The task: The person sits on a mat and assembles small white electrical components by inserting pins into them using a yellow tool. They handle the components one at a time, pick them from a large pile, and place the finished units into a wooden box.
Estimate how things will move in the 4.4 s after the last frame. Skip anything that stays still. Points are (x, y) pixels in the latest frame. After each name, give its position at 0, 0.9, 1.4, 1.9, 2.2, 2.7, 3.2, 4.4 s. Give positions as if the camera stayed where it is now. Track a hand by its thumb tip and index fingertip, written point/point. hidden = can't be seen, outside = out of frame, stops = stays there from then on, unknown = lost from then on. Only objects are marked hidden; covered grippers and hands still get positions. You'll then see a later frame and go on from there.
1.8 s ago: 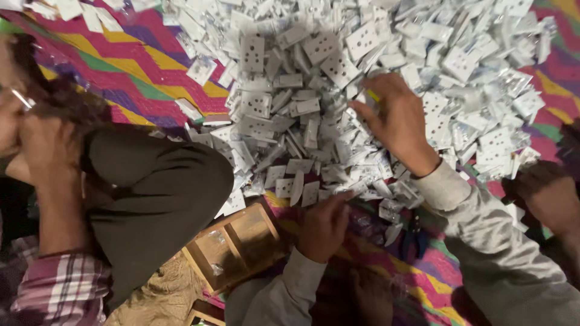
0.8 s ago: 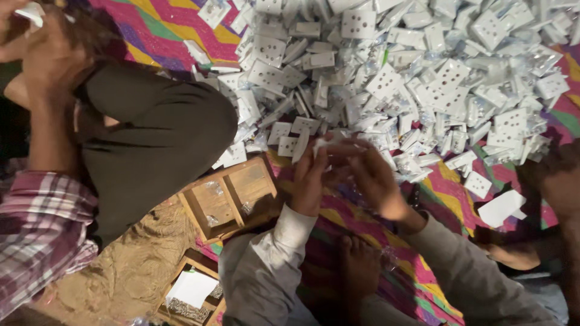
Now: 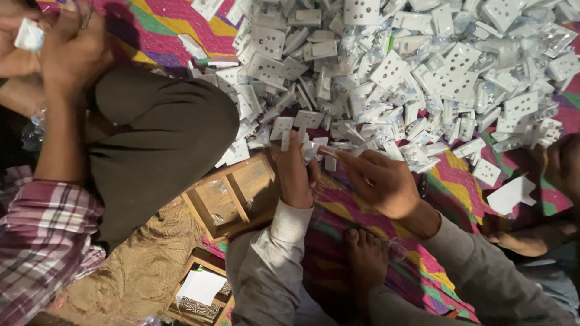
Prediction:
yellow screwdriver: (333, 155) (335, 161) (341, 165) (346, 166) (336, 152) (328, 163) (332, 167) (322, 165)
small white electrical socket: (311, 150) (324, 154) (328, 163) (333, 164) (327, 159) (319, 162) (324, 164) (312, 161)
left hand: (290, 134)/(318, 151) (317, 146)/(320, 155) (321, 151)/(337, 167) (316, 146)/(333, 167) (314, 149)/(319, 149) (298, 147)/(312, 149) (308, 149)/(322, 150) (294, 146)/(311, 149)
right hand: (348, 171)/(337, 151) (344, 167)/(340, 160) (349, 166)/(350, 169) (354, 160)/(360, 175) (344, 158)/(341, 167) (333, 171)/(336, 175) (338, 173)/(340, 173) (327, 174)/(329, 174)

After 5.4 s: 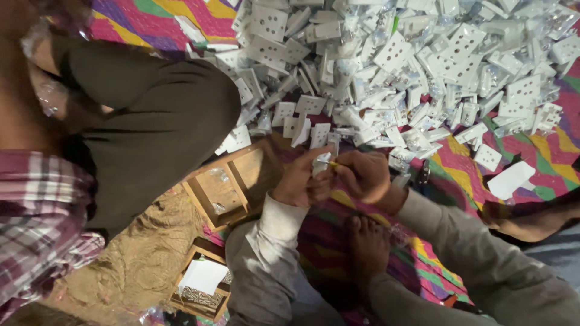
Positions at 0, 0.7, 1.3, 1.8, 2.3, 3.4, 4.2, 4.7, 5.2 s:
yellow screwdriver: (333, 164) (335, 149) (338, 135) (374, 128) (366, 134) hidden (377, 155) (381, 147) hidden
small white electrical socket: (321, 164) (331, 139) (329, 143) (335, 142) (340, 136) hidden (348, 148) (354, 157) (324, 146)
left hand: (325, 146)/(318, 173) (313, 133)/(328, 138) (317, 134)/(326, 142) (324, 137)/(326, 139) (339, 137)/(332, 131) (339, 132)/(335, 124) (339, 127)/(342, 143) (348, 142)/(346, 151) (312, 127)/(325, 132)
right hand: (337, 167)/(341, 164) (336, 155)/(340, 131) (345, 140)/(342, 140) (349, 133)/(349, 138) (343, 144)/(344, 142) (352, 172)/(345, 168) (368, 154)/(350, 142) (365, 141)/(358, 147) (349, 163)/(341, 163)

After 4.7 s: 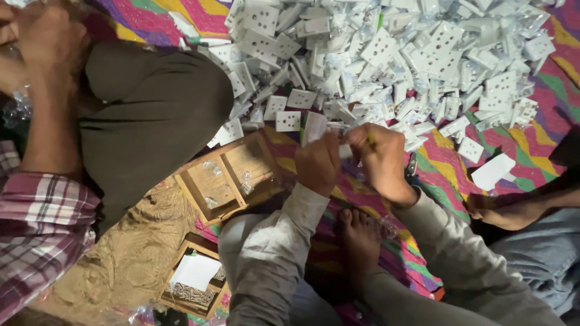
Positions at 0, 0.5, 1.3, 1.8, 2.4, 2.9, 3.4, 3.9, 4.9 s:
yellow screwdriver: (370, 139) hidden hidden (330, 156) (333, 164) (348, 153) (365, 141) hidden hidden
small white electrical socket: (343, 149) (315, 139) (317, 142) (321, 134) (317, 145) (321, 147) (325, 124) (311, 144) (388, 101)
left hand: (338, 134)/(336, 143) (303, 120)/(315, 125) (308, 126)/(305, 121) (308, 127)/(318, 123) (285, 138)/(315, 129) (305, 133)/(314, 134) (326, 135)/(315, 119) (323, 135)/(322, 134) (271, 129)/(306, 99)
right hand: (354, 133)/(348, 139) (340, 154)/(332, 154) (330, 162)/(325, 139) (335, 158)/(327, 141) (325, 159)/(328, 145) (332, 151)/(330, 145) (343, 137)/(339, 134) (335, 143)/(332, 144) (391, 101)/(401, 69)

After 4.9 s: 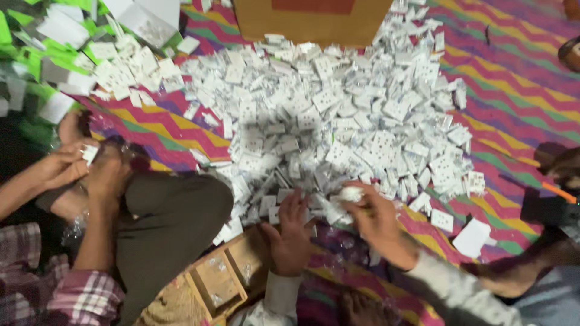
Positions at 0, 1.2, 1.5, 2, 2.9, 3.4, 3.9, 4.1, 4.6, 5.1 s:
yellow screwdriver: hidden (348, 159) (340, 209) (329, 217) (306, 234) (315, 240) (316, 243) (316, 245) (317, 249) (333, 218)
white five-pin socket: hidden hidden (318, 209) (286, 210) (297, 231) (304, 235) (300, 243) (303, 238) (306, 243) (307, 236)
left hand: (266, 227)/(293, 198) (281, 208)/(283, 208) (309, 214)/(311, 194) (273, 209)/(275, 204) (280, 221)/(288, 224) (282, 223)/(296, 229) (284, 224)/(295, 227) (284, 224)/(294, 227) (294, 225)/(299, 230) (291, 228)/(297, 224)
right hand: (351, 194)/(353, 170) (342, 165)/(344, 154) (334, 209)/(337, 218) (322, 235)/(312, 214) (313, 243)/(311, 233) (319, 238)/(325, 238) (344, 222)/(341, 228) (326, 244)/(333, 239) (318, 244)/(312, 229) (318, 227)/(315, 230)

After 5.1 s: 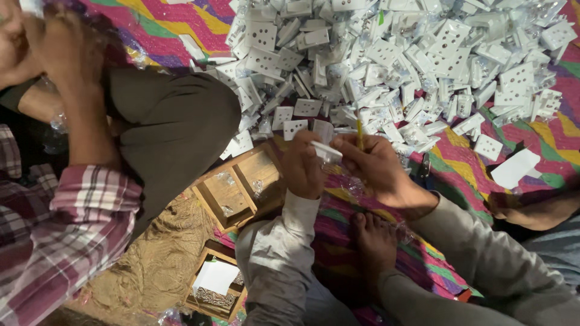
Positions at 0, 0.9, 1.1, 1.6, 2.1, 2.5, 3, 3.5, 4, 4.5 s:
yellow screwdriver: (360, 133) (382, 105) (386, 105) (433, 62) (363, 127) (338, 128) (357, 126) (360, 127) (353, 128) (355, 128)
white five-pin socket: (327, 152) (313, 143) (324, 150) (319, 150) (322, 141) (315, 143) (323, 144) (321, 144) (324, 142) (331, 147)
left hand: (310, 143)/(317, 138) (329, 139)/(321, 135) (320, 130)/(329, 129) (302, 134)/(328, 135) (304, 136)/(318, 119) (324, 144)/(320, 124) (304, 130)/(325, 128) (294, 124)/(326, 129) (307, 129)/(324, 119) (321, 133)/(333, 117)
right hand: (341, 143)/(336, 146) (361, 106)/(357, 107) (360, 110)/(358, 107) (409, 66)/(407, 69) (344, 137)/(343, 122) (327, 140)/(327, 132) (342, 130)/(338, 135) (344, 131)/(342, 133) (334, 139)/(331, 125) (338, 128)/(339, 133)

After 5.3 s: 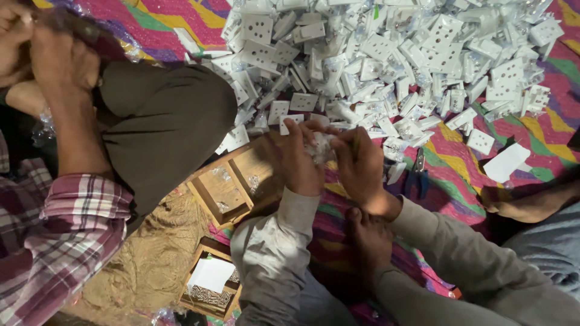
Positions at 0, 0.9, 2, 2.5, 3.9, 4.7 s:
yellow screwdriver: (355, 143) hidden hidden (388, 125) (380, 148) (383, 126)
white five-pin socket: (319, 148) (301, 147) (322, 131) (335, 126) (320, 128) (356, 135)
left hand: (283, 125)/(308, 144) (253, 125)/(285, 143) (299, 116)/(322, 117) (325, 112)/(325, 114) (323, 129)/(312, 109) (320, 120)/(327, 121)
right hand: (337, 138)/(340, 141) (330, 180)/(333, 178) (340, 132)/(342, 128) (367, 122)/(366, 133) (371, 147)/(358, 134) (365, 139)/(362, 139)

